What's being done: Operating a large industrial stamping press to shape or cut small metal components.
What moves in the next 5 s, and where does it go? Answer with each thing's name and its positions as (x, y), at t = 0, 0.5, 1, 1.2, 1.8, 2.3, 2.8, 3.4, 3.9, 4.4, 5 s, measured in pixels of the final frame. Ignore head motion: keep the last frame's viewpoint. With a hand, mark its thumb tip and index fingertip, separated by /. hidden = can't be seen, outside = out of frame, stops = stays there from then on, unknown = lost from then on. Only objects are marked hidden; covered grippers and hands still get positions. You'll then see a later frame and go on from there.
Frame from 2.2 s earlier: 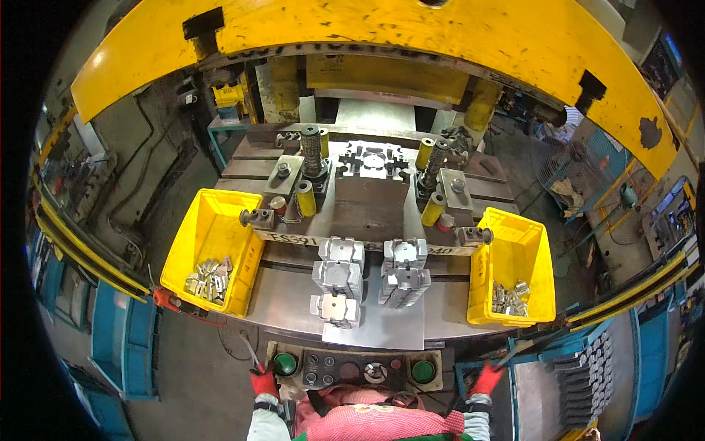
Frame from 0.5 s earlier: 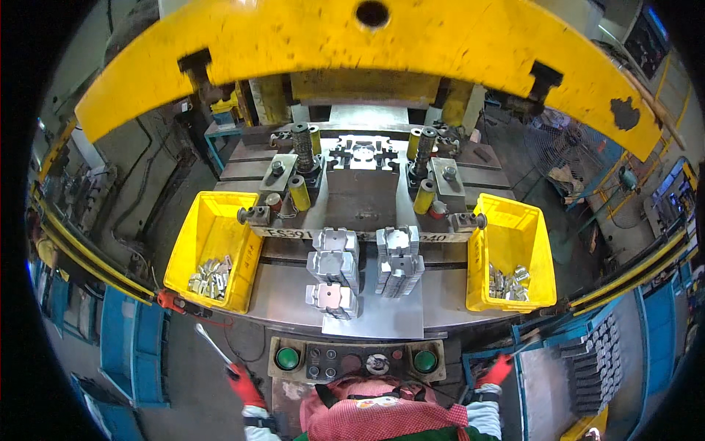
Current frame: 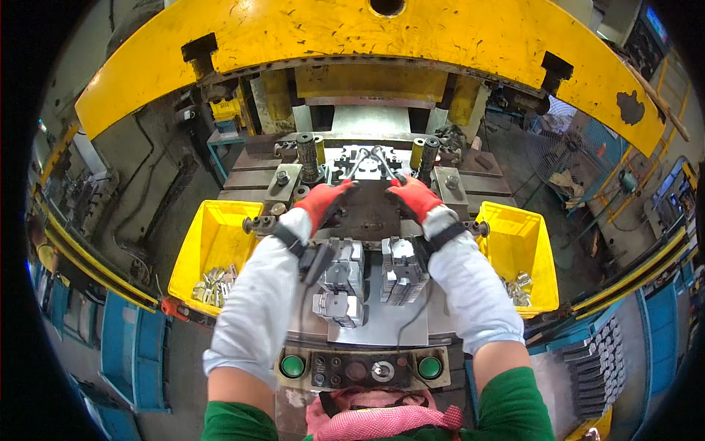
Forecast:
metal magnetic pickup tool: (351, 173) (227, 248) (218, 290) (219, 309) (232, 330) (260, 362) (265, 354) (263, 351) (244, 365) (346, 175) (217, 265)
metal magnetic pickup tool: (389, 171) (519, 253) (425, 271) (432, 245) (380, 176) (527, 340) (453, 353) (450, 354) (493, 355) (394, 175) (522, 283)
flat notched metal blank: hidden (403, 247) (403, 248) (409, 214) (368, 166) (369, 164) (369, 164) hidden hidden hidden hidden
small stamped metal bracket: (363, 157) (229, 207) hidden hidden hidden hidden hidden hidden hidden hidden hidden
small stamped metal bracket: (378, 155) (520, 216) hidden hidden hidden hidden hidden hidden hidden hidden hidden
small stamped metal bracket: hidden hidden hidden hidden hidden hidden hidden hidden (362, 163) (362, 163) (218, 227)
small stamped metal bracket: hidden hidden hidden hidden hidden hidden hidden hidden (374, 163) (374, 163) (524, 252)
left hand: (351, 183)/(348, 198) (235, 278)/(231, 271) (227, 315)/(228, 317) (229, 329)/(234, 329) (245, 352)/(250, 350) (276, 373)/(272, 375) (292, 367)/(267, 363) (288, 366)/(263, 361) (255, 369)/(257, 371) (339, 195)/(336, 202) (228, 297)/(223, 290)
right hand: (390, 190)/(394, 182) (506, 285)/(516, 267) (435, 301)/(440, 282) (435, 271)/(433, 253) (374, 189)/(381, 188) (506, 343)/(521, 339) (432, 368)/(454, 362) (431, 367)/(451, 360) (480, 358)/(484, 361) (396, 201)/(400, 187) (511, 308)/(526, 291)

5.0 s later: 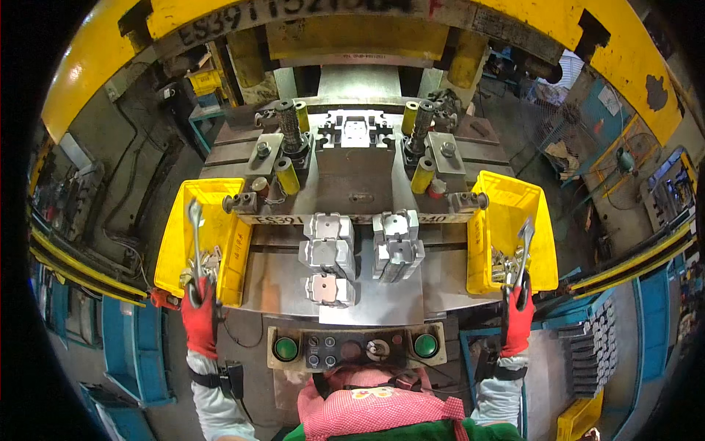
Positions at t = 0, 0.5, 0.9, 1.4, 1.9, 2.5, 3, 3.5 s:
metal magnetic pickup tool: (197, 254) (215, 284) (220, 302) (230, 324) (233, 340) (261, 338) (259, 334) (256, 331)
metal magnetic pickup tool: (523, 262) (420, 245) (372, 136) (367, 132) (376, 140) (468, 328) (450, 328) (446, 329)
flat notched metal blank: (395, 223) (397, 219) (362, 121) (358, 126) (356, 130) (356, 130) (356, 130) hidden
left hand: (211, 286)/(205, 279) (227, 313)/(222, 307) (233, 329)/(233, 326) (248, 346)/(246, 342) (252, 359)/(248, 356) (279, 343)/(269, 347) (284, 348)/(259, 343) (286, 346)/(260, 340)
right hand: (511, 289)/(527, 272) (430, 271)/(427, 250) (368, 154)/(376, 150) (366, 149)/(374, 146) (375, 143)/(370, 146) (452, 340)/(470, 335) (429, 341)/(448, 337) (428, 341)/(445, 337)

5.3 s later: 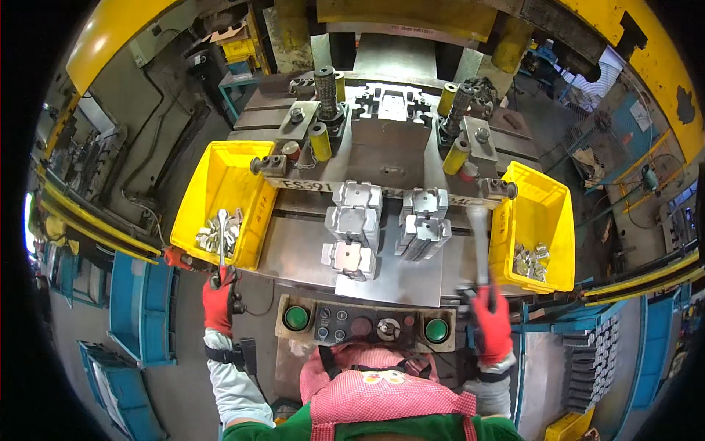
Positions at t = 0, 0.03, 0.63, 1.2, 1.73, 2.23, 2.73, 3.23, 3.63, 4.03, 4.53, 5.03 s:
metal magnetic pickup tool: (222, 251) (221, 248) (226, 256) (229, 277) (250, 319) (270, 309) (269, 308) (269, 307) (205, 260) (377, 111) (225, 206) (230, 239)
metal magnetic pickup tool: (483, 259) (459, 261) (408, 240) (410, 115) (561, 254) (458, 317) (457, 317) (454, 315) (560, 285) (413, 113) (552, 244) (369, 251)
flat notched metal blank: (352, 218) (352, 218) (378, 197) (394, 102) (392, 105) (392, 105) (392, 105) hidden hidden hidden hidden hidden
small stamped metal bracket: hidden hidden hidden hidden hidden hidden hidden hidden (386, 103) (386, 99) (231, 166) hidden
small stamped metal bracket: hidden hidden hidden hidden hidden hidden hidden hidden (400, 104) (403, 99) (556, 212) hidden
left hand: (231, 272)/(232, 276) (230, 271)/(232, 274) (238, 282)/(242, 279) (240, 299)/(242, 297) (270, 331)/(262, 329) (295, 319)/(274, 319) (294, 318)/(275, 317) (288, 315)/(276, 317) (221, 280)/(220, 273) (376, 123)/(366, 138) (228, 238)/(228, 234) (233, 263)/(236, 266)
right hand: (478, 301)/(496, 275) (462, 308)/(477, 278) (423, 288)/(427, 252) (412, 127)/(408, 128) (531, 271)/(542, 262) (438, 329)/(461, 321) (437, 327)/(460, 323) (440, 328)/(454, 321) (539, 293)/(542, 286) (412, 130)/(418, 123) (536, 272)/(543, 260) (384, 293)/(394, 259)

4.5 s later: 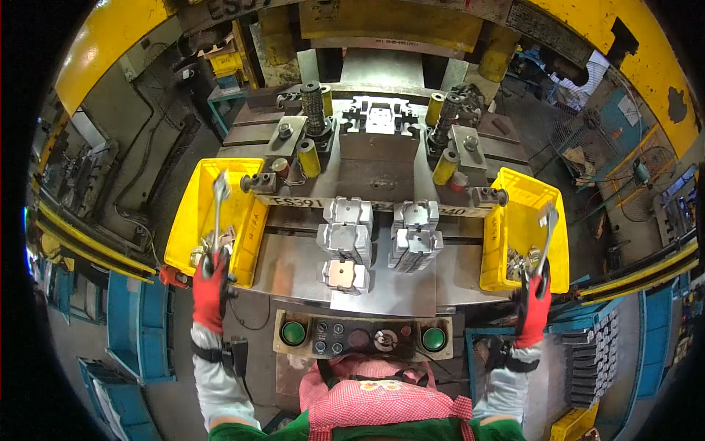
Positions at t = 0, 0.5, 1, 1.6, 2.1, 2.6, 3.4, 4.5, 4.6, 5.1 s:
metal magnetic pickup tool: (217, 226) (223, 258) (228, 274) (229, 295) (239, 308) (235, 330) (266, 316) (227, 326) (207, 279) (366, 123)
metal magnetic pickup tool: (545, 249) (362, 266) (367, 269) (403, 127) (407, 121) (479, 168) (456, 324) (525, 331) (555, 292) (403, 122)
flat notched metal blank: (343, 236) (344, 234) (346, 237) (381, 117) (380, 114) (379, 117) (379, 117) hidden hidden hidden
left hand: (222, 258)/(221, 254) (228, 281)/(231, 284) (237, 296)/(238, 296) (235, 313)/(240, 313) (247, 326)/(249, 326) (254, 344)/(250, 344) (292, 331)/(268, 328) (243, 331)/(242, 330) (232, 304)/(229, 297) (368, 129)/(358, 144)
right hand: (530, 278)/(536, 265) (379, 307)/(387, 274) (383, 297)/(385, 265) (410, 134)/(406, 139) (416, 132)/(415, 136) (476, 195)/(476, 179) (437, 336)/(454, 334) (513, 327)/(516, 327) (535, 301)/(539, 297) (403, 140)/(412, 134)

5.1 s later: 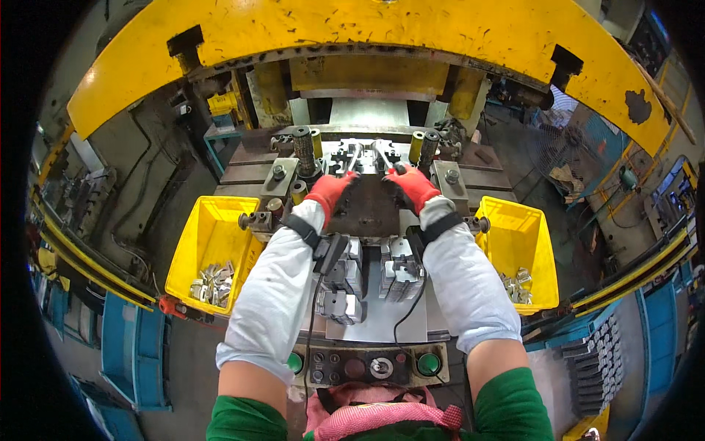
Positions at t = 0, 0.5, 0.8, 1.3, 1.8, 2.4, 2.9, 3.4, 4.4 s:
metal magnetic pickup tool: (352, 164) (211, 293) (222, 286) (227, 306) (224, 329) (267, 353) (265, 350) (263, 348) (352, 164)
metal magnetic pickup tool: (387, 162) (523, 297) (367, 300) (396, 170) (388, 167) (461, 354) (450, 350) (450, 352) (388, 163)
flat notched metal blank: (335, 271) (335, 271) (337, 270) (374, 149) (367, 158) (366, 156) (366, 156) hidden hidden
small stamped metal bracket: (357, 149) (210, 264) hidden hidden hidden hidden hidden hidden hidden
small stamped metal bracket: (378, 147) (522, 273) hidden hidden hidden hidden hidden hidden hidden
left hand: (354, 170)/(346, 184) (220, 308)/(220, 311) (231, 312)/(232, 312) (233, 329)/(237, 326) (239, 349)/(239, 347) (286, 363)/(275, 364) (286, 365)/(265, 361) (287, 364)/(270, 359) (353, 170)/(343, 181)
right hand: (387, 179)/(396, 172) (513, 312)/(519, 302) (388, 337)/(392, 308) (402, 188)/(400, 187) (395, 181)/(395, 179) (448, 365)/(457, 358) (434, 363)/(452, 360) (433, 362)/(451, 360) (389, 177)/(394, 174)

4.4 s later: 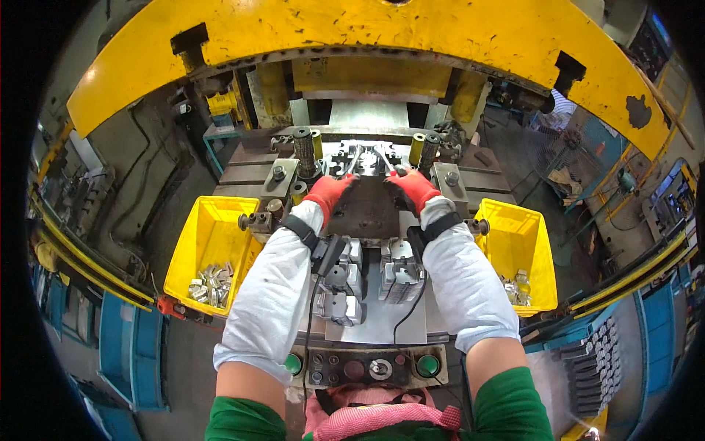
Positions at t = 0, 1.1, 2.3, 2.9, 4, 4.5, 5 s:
metal magnetic pickup tool: (352, 165) (212, 308) (267, 359) (264, 357) (207, 304) (348, 168) (200, 284)
metal magnetic pickup tool: (389, 164) (433, 246) (479, 357) (449, 354) (544, 310) (385, 164) (517, 300)
flat notched metal blank: hidden (407, 207) (365, 158) (365, 158) hidden hidden hidden
left hand: (353, 172)/(344, 183) (224, 329)/(221, 329) (282, 368)/(273, 372) (290, 367)/(270, 367) (228, 332)/(223, 325) (352, 176)/(336, 188) (211, 307)/(205, 301)
right hand: (390, 179)/(394, 176) (442, 279)/(435, 265) (468, 364)/(482, 362) (432, 365)/(451, 361) (522, 320)/(532, 316) (387, 179)/(395, 175) (506, 317)/(520, 303)

